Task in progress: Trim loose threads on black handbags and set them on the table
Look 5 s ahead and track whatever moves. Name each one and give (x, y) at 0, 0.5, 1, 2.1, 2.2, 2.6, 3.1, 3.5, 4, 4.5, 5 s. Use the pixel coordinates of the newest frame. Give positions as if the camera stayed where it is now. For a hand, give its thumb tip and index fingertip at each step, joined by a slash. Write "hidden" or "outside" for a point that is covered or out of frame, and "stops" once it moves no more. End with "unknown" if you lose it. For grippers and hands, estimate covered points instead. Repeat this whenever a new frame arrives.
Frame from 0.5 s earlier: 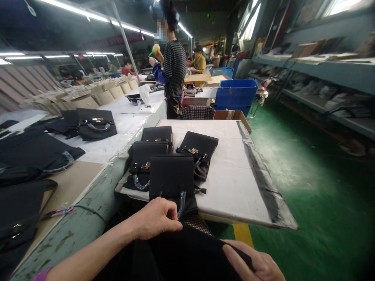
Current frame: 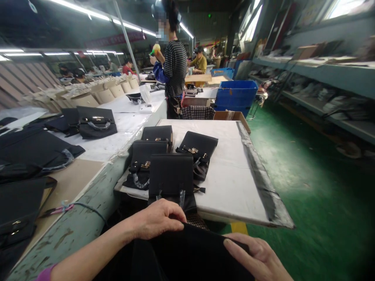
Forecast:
black handbag: (187, 256) (189, 260) (191, 258) (164, 256) (162, 256) (158, 255) (153, 259) stops
left hand: (183, 227)/(185, 227) (183, 230)/(187, 234) (181, 230)/(181, 235) (160, 232)/(160, 224) (158, 233)/(160, 222) (153, 233)/(155, 227) (149, 241)/(149, 238) (144, 243)/(149, 238) (141, 244)/(146, 240) (145, 241)/(148, 239) (148, 233)/(149, 231)

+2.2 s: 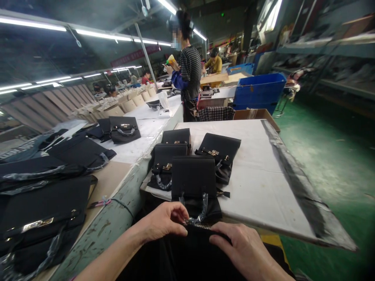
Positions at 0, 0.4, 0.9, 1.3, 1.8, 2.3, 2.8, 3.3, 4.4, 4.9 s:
black handbag: (193, 258) (190, 256) (186, 259) (185, 258) (182, 258) (184, 258) (184, 257) (184, 259) (185, 258) (189, 257)
left hand: (188, 234)/(189, 223) (183, 233)/(184, 227) (180, 240)/(180, 238) (175, 242)/(180, 238) (173, 242)/(178, 240) (176, 240)/(179, 239) (178, 232)/(179, 231) (176, 236)/(179, 235) (180, 232)/(174, 222) (178, 234)/(176, 226)
right hand: (213, 235)/(209, 236) (213, 237)/(207, 236) (212, 240)/(205, 238) (205, 239)/(191, 229) (191, 232)/(181, 234) (189, 235)/(183, 236) (189, 233)/(188, 236) (190, 235)/(185, 239) (192, 232)/(191, 230) (195, 241)/(201, 250)

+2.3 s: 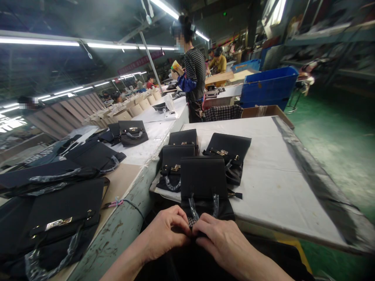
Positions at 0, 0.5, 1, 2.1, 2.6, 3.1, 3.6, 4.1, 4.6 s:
black handbag: (198, 261) (199, 260) (199, 263) (200, 261) (204, 261) (206, 259) (206, 265) (210, 268) (208, 275)
left hand: (189, 242)/(192, 241) (191, 234)/(192, 233) (189, 238)/(192, 237) (193, 234)/(186, 223) (191, 235)/(189, 228) (199, 238)/(198, 234) (200, 244)/(197, 239) (203, 240)/(202, 239) (198, 248)/(197, 244)
right hand: (202, 237)/(196, 238) (202, 235)/(202, 238) (204, 237)/(199, 242) (205, 235)/(204, 232) (210, 243)/(216, 254) (213, 241)/(218, 248) (213, 247)/(214, 253) (215, 246)/(214, 253) (205, 249)/(215, 253)

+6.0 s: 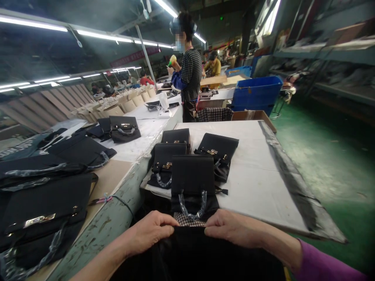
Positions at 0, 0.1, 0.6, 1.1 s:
black handbag: (205, 256) (210, 256) (211, 251) (195, 260)
left hand: (175, 233)/(183, 240) (176, 232)/(184, 239) (177, 230)/(185, 228) (180, 235)/(183, 234)
right hand: (209, 234)/(223, 238) (218, 235)/(232, 239) (251, 241)/(236, 242) (193, 234)/(201, 240)

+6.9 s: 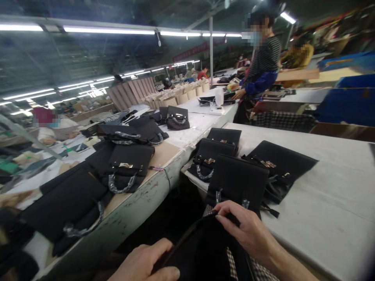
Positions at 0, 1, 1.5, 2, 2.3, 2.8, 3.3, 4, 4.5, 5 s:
black handbag: (202, 251) (195, 267) (196, 270) outside outside outside (189, 275) (200, 249) (197, 248) (201, 248)
left hand: (174, 271)/(174, 276) (155, 280)/(156, 273) unknown
right hand: (219, 215)/(220, 220) (218, 213)/(220, 214) (211, 225)/(205, 220) (193, 259)/(195, 260) (191, 247)/(195, 251) (190, 243)/(194, 249) (187, 242)/(187, 244) (206, 221)/(208, 225) (206, 218)/(206, 223) (208, 220)/(209, 225)

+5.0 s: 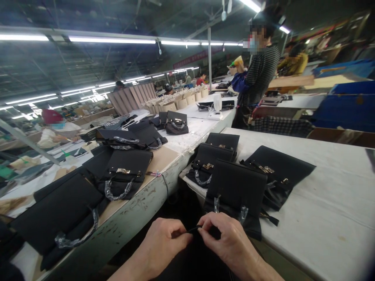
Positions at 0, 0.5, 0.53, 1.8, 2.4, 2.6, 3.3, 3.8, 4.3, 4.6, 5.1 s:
black handbag: (196, 260) (208, 251) (209, 251) (215, 252) (215, 255) (215, 254) (217, 253) (218, 255) (214, 251) (214, 249) (222, 248)
left hand: (191, 233)/(188, 245) (200, 230)/(201, 241) (200, 230)/(201, 241) (204, 235)/(206, 247) (203, 237)/(207, 248) (204, 236)/(206, 248) (204, 241)/(211, 250) (208, 242)/(211, 253) (204, 234)/(204, 239) (208, 228)/(211, 234) (214, 226)/(214, 235)
right hand: (204, 229)/(205, 235) (221, 232)/(222, 237) (221, 232)/(222, 236) (224, 236)/(227, 236) (220, 236)/(225, 240) (223, 233)/(226, 239) (224, 225)/(224, 234) (226, 228)/(228, 233) (220, 226)/(224, 220) (219, 225)/(221, 220) (226, 225)/(225, 222)

